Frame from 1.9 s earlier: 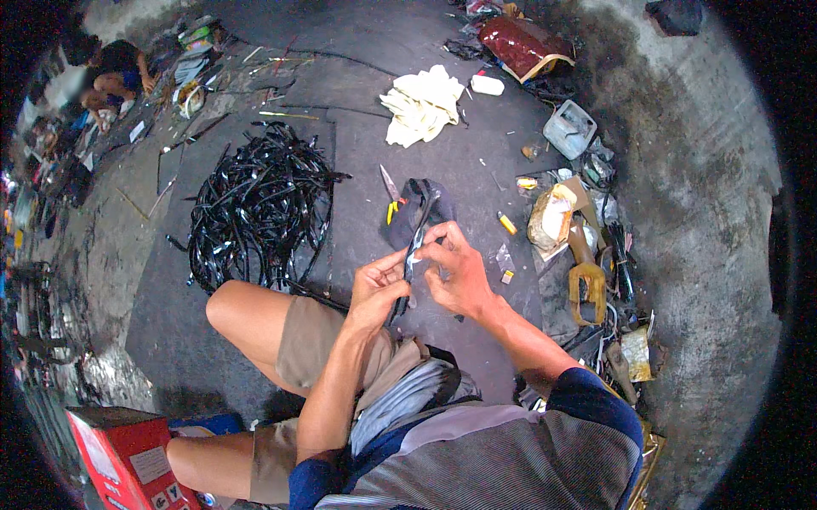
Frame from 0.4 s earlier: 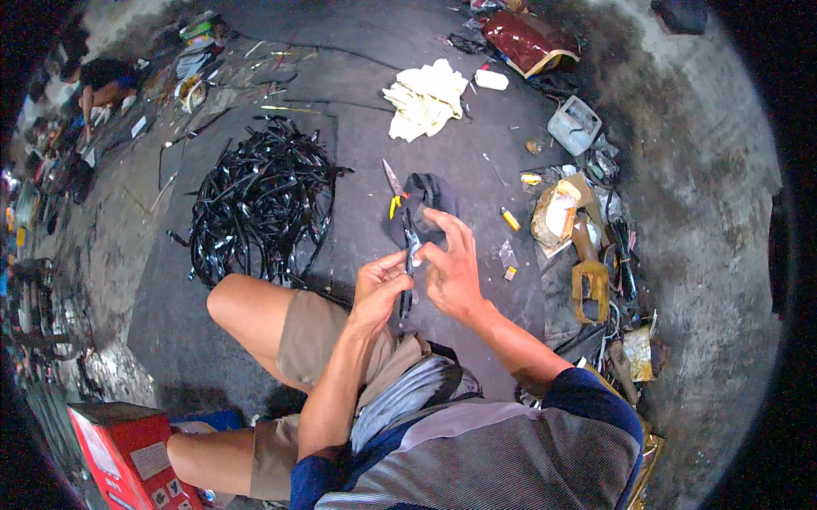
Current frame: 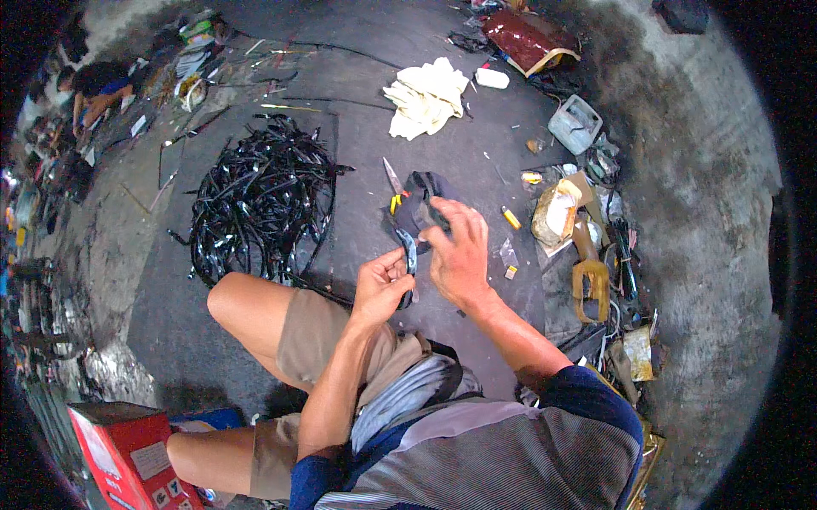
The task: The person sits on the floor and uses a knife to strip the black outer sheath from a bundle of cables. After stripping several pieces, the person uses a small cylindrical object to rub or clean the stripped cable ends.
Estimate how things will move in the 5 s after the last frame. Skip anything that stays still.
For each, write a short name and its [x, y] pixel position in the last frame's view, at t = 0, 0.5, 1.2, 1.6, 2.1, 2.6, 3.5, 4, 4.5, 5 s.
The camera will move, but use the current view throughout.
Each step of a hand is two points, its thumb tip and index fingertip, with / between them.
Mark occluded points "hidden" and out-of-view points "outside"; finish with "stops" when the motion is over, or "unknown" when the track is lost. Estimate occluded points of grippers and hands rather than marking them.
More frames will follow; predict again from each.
red cardboard box: [129, 459] [129, 459] [129, 459] [129, 459] [129, 459] [139, 473] outside stops
blue and white metal tin: [211, 422] [211, 422] [211, 422] [211, 422] [211, 422] [222, 430] [206, 490] [198, 505] stops
glossy black strip: [408, 252] [406, 256] [451, 266] hidden hidden hidden hidden hidden hidden hidden
left hand: [416, 280]/[420, 251] [413, 284]/[408, 237] [414, 266]/[414, 259] [185, 240]/[177, 222] outside [222, 488]/[215, 472] outside outside outside outside
right hand: [437, 250]/[432, 240] [417, 262]/[410, 233] [483, 287]/[485, 259] [417, 194]/[428, 207] [190, 333]/[192, 338] [193, 380]/[196, 388] [173, 451]/[178, 457] [171, 480]/[172, 482] [176, 461]/[183, 455] [171, 377]/[171, 373]

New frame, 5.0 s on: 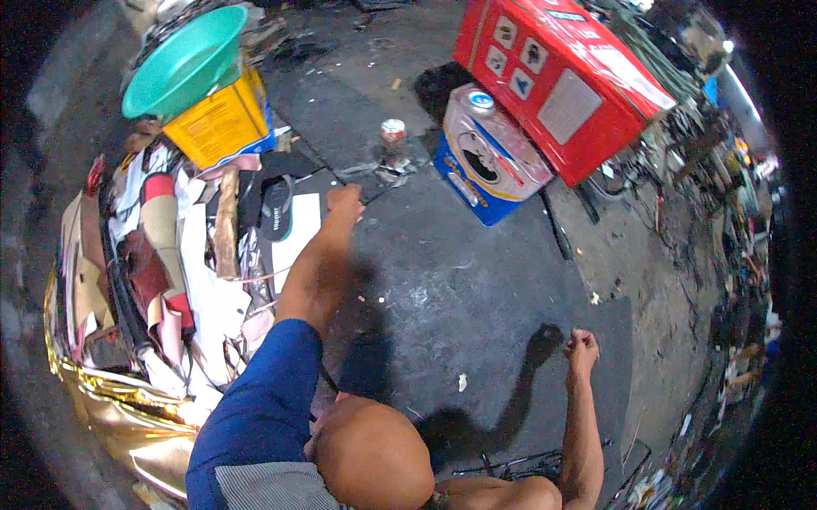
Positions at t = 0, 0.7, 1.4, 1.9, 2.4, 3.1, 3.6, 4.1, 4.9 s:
small clear glue bottle: [393, 138] [393, 138] [473, 391] [493, 432] stops
clear flat base plate: [380, 176] [366, 258] [433, 382] [447, 405] [461, 428] stops
tangled bundle of black strips: [540, 504] [540, 504] [540, 504] [540, 504] [540, 504] [533, 491] outside [453, 302] [374, 271]
left hand: [364, 190]/[360, 194] [354, 253]/[353, 256] [411, 385]/[410, 389] [441, 451]/[437, 457] [546, 413]/[549, 365] [532, 497]/[534, 467] outside/[629, 480] [366, 387]/[497, 306] [534, 308]/[559, 259]
right hand: [576, 331]/[577, 338] [501, 453]/[502, 455] [442, 501]/[439, 505] outside outside [528, 505]/[522, 495] outside [366, 484]/[393, 442] [523, 389]/[555, 382]

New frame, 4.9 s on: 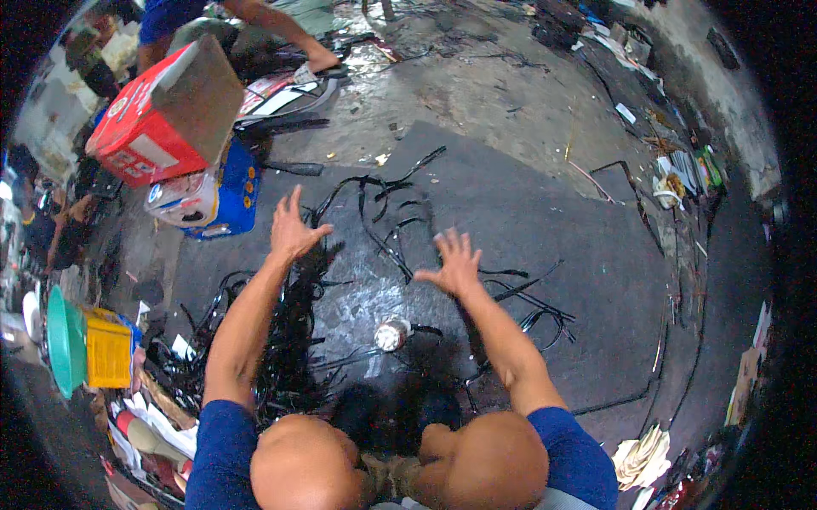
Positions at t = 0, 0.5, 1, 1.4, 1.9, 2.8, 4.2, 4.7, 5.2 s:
tangled bundle of black strips: [249, 338] [249, 338] [249, 338] [255, 353] [220, 363] stops
small bunch of black strips: [357, 185] [390, 207] [332, 300] [242, 362] hidden hidden hidden hidden hidden
small bunch of black strips: [511, 293] [539, 294] [474, 384] [400, 401] [349, 381] hidden hidden hidden hidden
glossy black strip: hidden hidden hidden [437, 325] [419, 356] [221, 399] hidden hidden hidden
glossy black strip: hidden hidden [516, 380] [516, 380] [516, 380] [516, 380] [537, 365] [478, 355] [462, 367]
left hand: [330, 230]/[302, 187] [380, 228]/[377, 203] [318, 346]/[317, 325] [204, 374]/[204, 362] [232, 384]/[217, 368] [170, 397]/[165, 380] [367, 325]/[374, 303] [392, 316]/[404, 295] [402, 311]/[420, 301]
right hand: [422, 275]/[445, 239] [534, 292]/[535, 281] [471, 404]/[483, 382] [414, 417]/[402, 400] [408, 383]/[423, 371] [300, 416]/[277, 389] [534, 373]/[540, 376] [482, 368]/[485, 372] [470, 371]/[468, 374]

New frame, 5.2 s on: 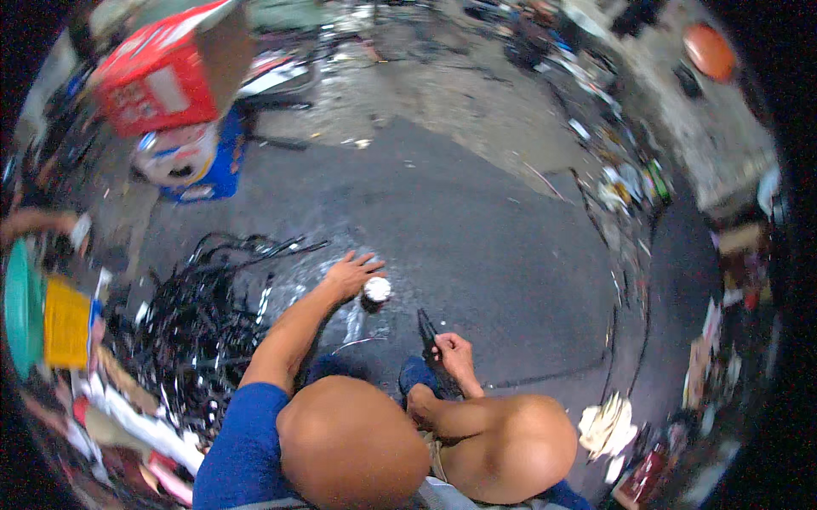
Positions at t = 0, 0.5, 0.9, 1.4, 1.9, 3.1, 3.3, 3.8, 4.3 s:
small clear glue bottle: [375, 293] [375, 293] [375, 293] [375, 293] [375, 293] [375, 293] [375, 293] [381, 274] [398, 283]
glossy black strip: [429, 331] [427, 349] [371, 363] [265, 367] hidden hidden hidden hidden hidden
glossy black strip: hidden hidden hidden [287, 260] [287, 260] [289, 256] [300, 257] [301, 261] [310, 288]
left hand: [367, 284]/[384, 275] [335, 289]/[348, 275] [330, 362]/[332, 360] [161, 370]/[156, 368] [385, 342]/[371, 300] [264, 253]/[261, 248] [287, 256]/[280, 252] [290, 266]/[289, 261] [308, 289]/[309, 286]
right hand: [436, 337]/[434, 341] [424, 350]/[424, 352] [343, 366]/[348, 368] [350, 353]/[355, 360] [410, 258]/[329, 302] [408, 294]/[411, 255] [364, 333]/[370, 282] [375, 290]/[383, 283] [416, 281]/[401, 291]

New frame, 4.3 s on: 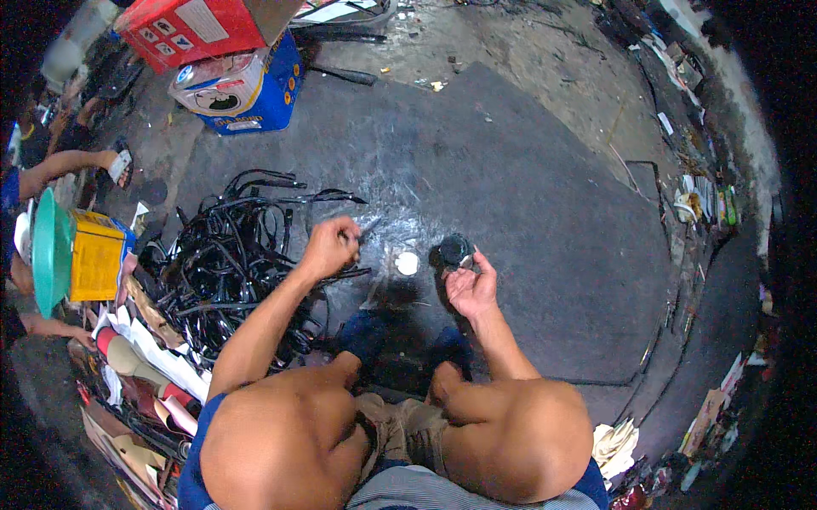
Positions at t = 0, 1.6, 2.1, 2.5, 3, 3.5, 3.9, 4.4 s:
small clear glue bottle: [456, 255] [458, 259] [409, 261] [409, 255] stops
glossy black strip: [357, 236] [396, 265] [335, 259] stops
left hand: [354, 238]/[356, 235] [384, 260]/[386, 261] [404, 275]/[412, 245] [414, 277]/[413, 246] [411, 275]/[407, 244] stops
right hand: [475, 249]/[456, 256] [445, 270]/[464, 252] [407, 276]/[420, 251] [427, 264]/[429, 251] [422, 259]/[429, 244] [420, 261]/[424, 250] [421, 261]/[426, 247] [425, 260]/[434, 251]

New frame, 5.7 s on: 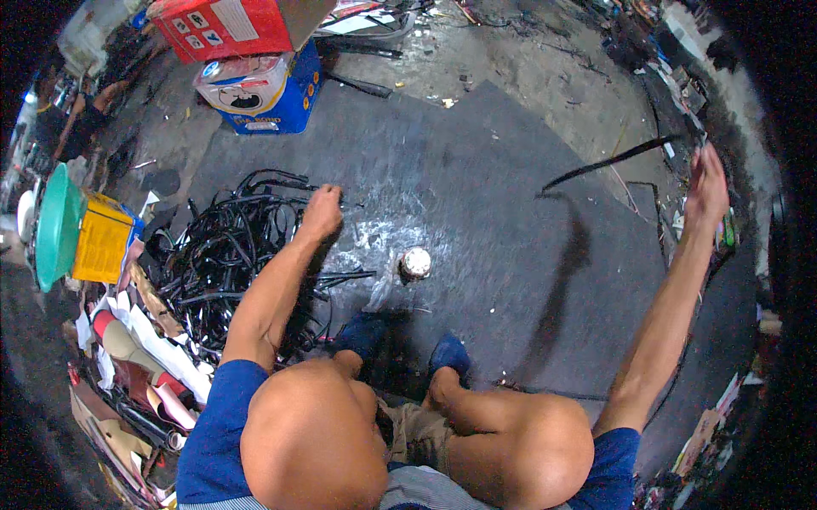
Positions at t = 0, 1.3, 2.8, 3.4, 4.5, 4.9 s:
small clear glue bottle: [414, 264] [466, 256] [431, 258] [415, 265] stops
glossy black strip: [613, 159] [573, 209] stops
glossy black strip: [313, 190] [396, 261] [393, 269] [321, 260] [592, 138] [536, 197]
left hand: [331, 206]/[337, 193] [385, 272]/[390, 258] [389, 264]/[387, 265] [413, 282]/[415, 250] [297, 237]/[284, 224] [293, 238]/[286, 234]
right hand: [699, 151]/[700, 143] [459, 254]/[481, 246] [417, 267]/[446, 249] [425, 275]/[435, 261] [681, 119]/[679, 111] [534, 258]/[537, 260]

